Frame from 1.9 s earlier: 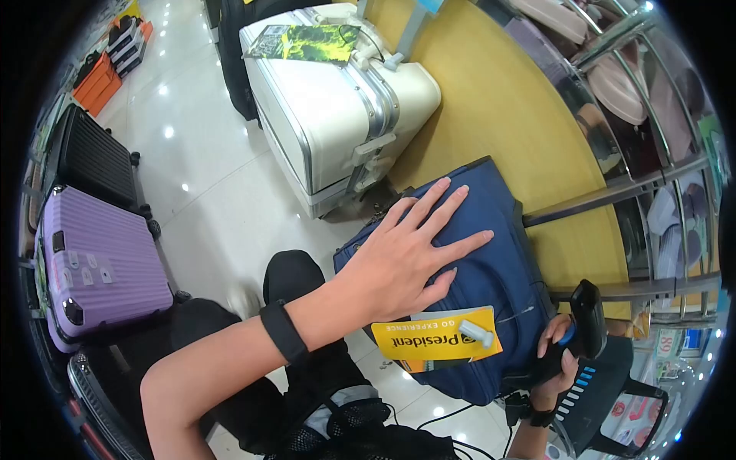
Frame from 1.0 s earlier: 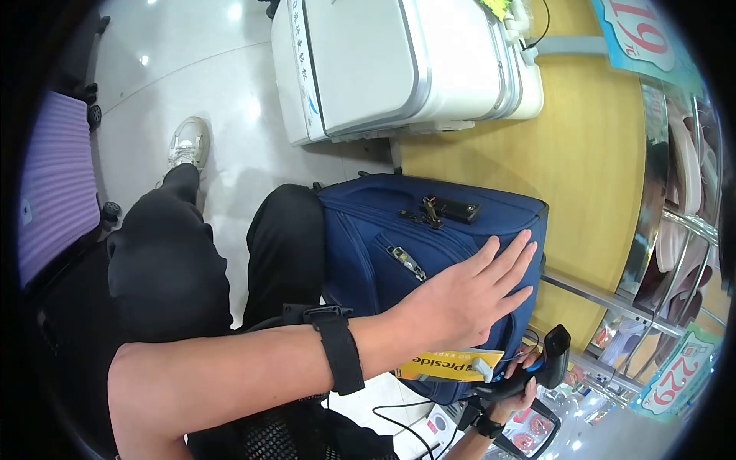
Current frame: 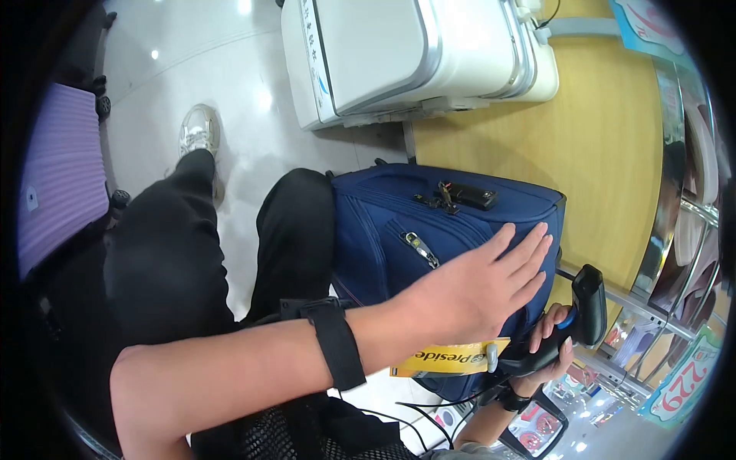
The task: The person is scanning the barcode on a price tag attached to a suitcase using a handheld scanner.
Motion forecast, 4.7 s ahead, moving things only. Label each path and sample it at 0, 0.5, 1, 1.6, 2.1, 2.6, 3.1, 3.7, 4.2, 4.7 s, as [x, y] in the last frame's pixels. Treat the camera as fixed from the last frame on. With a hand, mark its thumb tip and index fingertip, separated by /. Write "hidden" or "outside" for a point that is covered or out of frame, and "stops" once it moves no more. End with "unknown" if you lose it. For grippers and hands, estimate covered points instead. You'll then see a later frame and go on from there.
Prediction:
left hand: [506, 304]/[535, 268] [507, 310]/[545, 274] [504, 313]/[543, 271] [520, 304]/[532, 263] [518, 309]/[530, 271] stops

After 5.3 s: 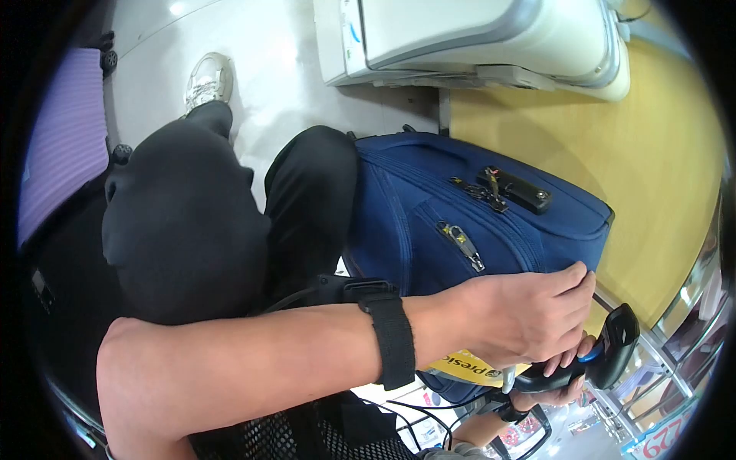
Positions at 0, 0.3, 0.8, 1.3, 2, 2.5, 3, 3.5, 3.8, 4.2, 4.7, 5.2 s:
yellow President tag bunch: [471, 368] [471, 368] [471, 368] [471, 368] [471, 368] [471, 368] [471, 368] [481, 369] [494, 375] [497, 398] [481, 406] [476, 405]
left hand: [555, 340]/[568, 307] [558, 337]/[569, 307] [557, 335]/[569, 309] [555, 334]/[571, 312] [539, 330]/[573, 311] [540, 326]/[583, 313] [537, 329]/[575, 316] [449, 369]/[507, 361] [462, 382]/[522, 375] [466, 415]/[529, 382] [485, 408]/[495, 373] [509, 386]/[484, 397]
right hand: [582, 375]/[582, 346] [583, 375]/[580, 350] [584, 375]/[580, 348] [585, 374]/[582, 348] [593, 379]/[579, 347] [580, 377]/[584, 329] [581, 378]/[592, 345] [578, 377]/[593, 341] [579, 378]/[595, 339] [578, 377]/[596, 337] [581, 381]/[591, 330] [579, 381]/[589, 329]

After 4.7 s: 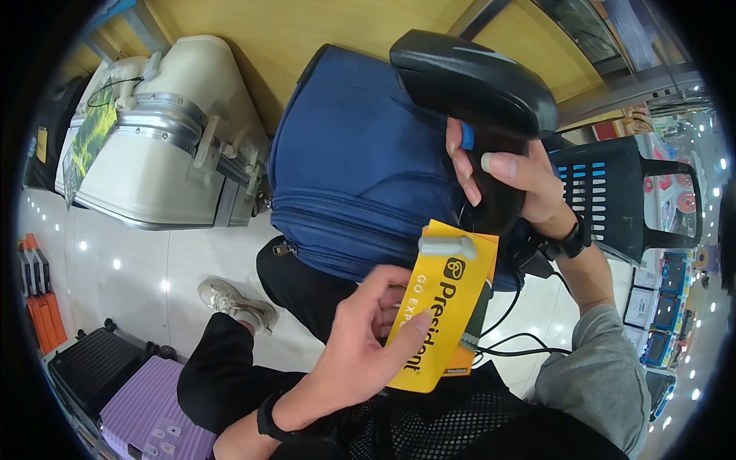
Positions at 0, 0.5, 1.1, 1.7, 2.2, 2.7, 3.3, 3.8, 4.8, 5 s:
yellow President tag bunch: [442, 306] [444, 307] [450, 303] [463, 302] [454, 302] [444, 293] [444, 305] [441, 305] [372, 287] [372, 248]
left hand: [425, 312]/[411, 269] [420, 271]/[468, 284] [454, 292]/[464, 310] [463, 306]/[468, 315] [449, 284]/[469, 300] [432, 267]/[458, 276] [428, 293]/[445, 252] [423, 288]/[449, 258] [233, 245]/[322, 188] [210, 265]/[324, 171]
right hand: [496, 159]/[441, 106] [496, 162]/[443, 107] [498, 160]/[441, 104] [498, 160]/[443, 101] [500, 165]/[447, 113] [501, 162]/[445, 102] [497, 170]/[444, 114] [495, 168]/[444, 113] [506, 159]/[453, 129] [507, 156]/[454, 130]

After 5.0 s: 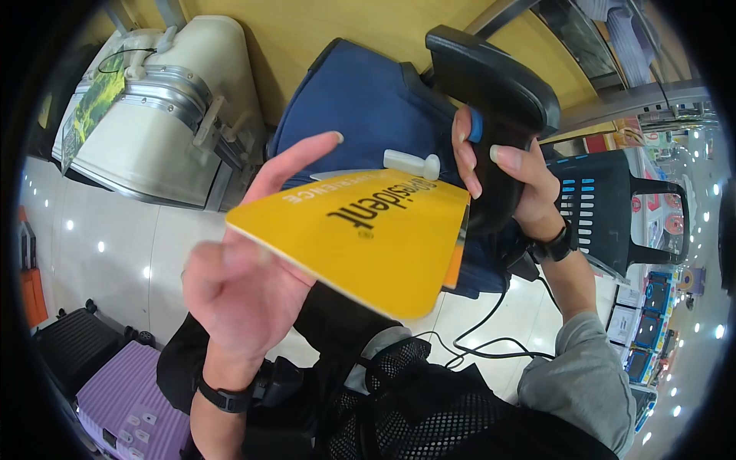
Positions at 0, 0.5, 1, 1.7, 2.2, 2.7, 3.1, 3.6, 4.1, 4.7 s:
black handheld barcode scanner: [499, 108] [497, 109] [495, 104] [491, 107] [495, 108] [494, 109] [494, 110] [492, 113] [484, 120] [484, 131]
yellow President tag bunch: [368, 230] [314, 185] [407, 251] [438, 272] [419, 272] stops
left hand: [213, 221]/[331, 149] [315, 202]/[311, 187] [199, 195]/[354, 275] [404, 282]/[413, 241] [374, 254]/[381, 229] [383, 219]/[355, 127] [382, 219]/[351, 128] [370, 209]/[347, 123] [135, 95]/[113, 65] [143, 102]/[117, 74]
right hand: [504, 149]/[455, 126] [504, 144]/[455, 117] [503, 142]/[457, 118] [498, 146]/[452, 109] [497, 159]/[450, 104] [497, 162]/[446, 104] [498, 162]/[447, 107] [493, 166]/[450, 117] [492, 173]/[455, 110] [485, 184]/[459, 137]

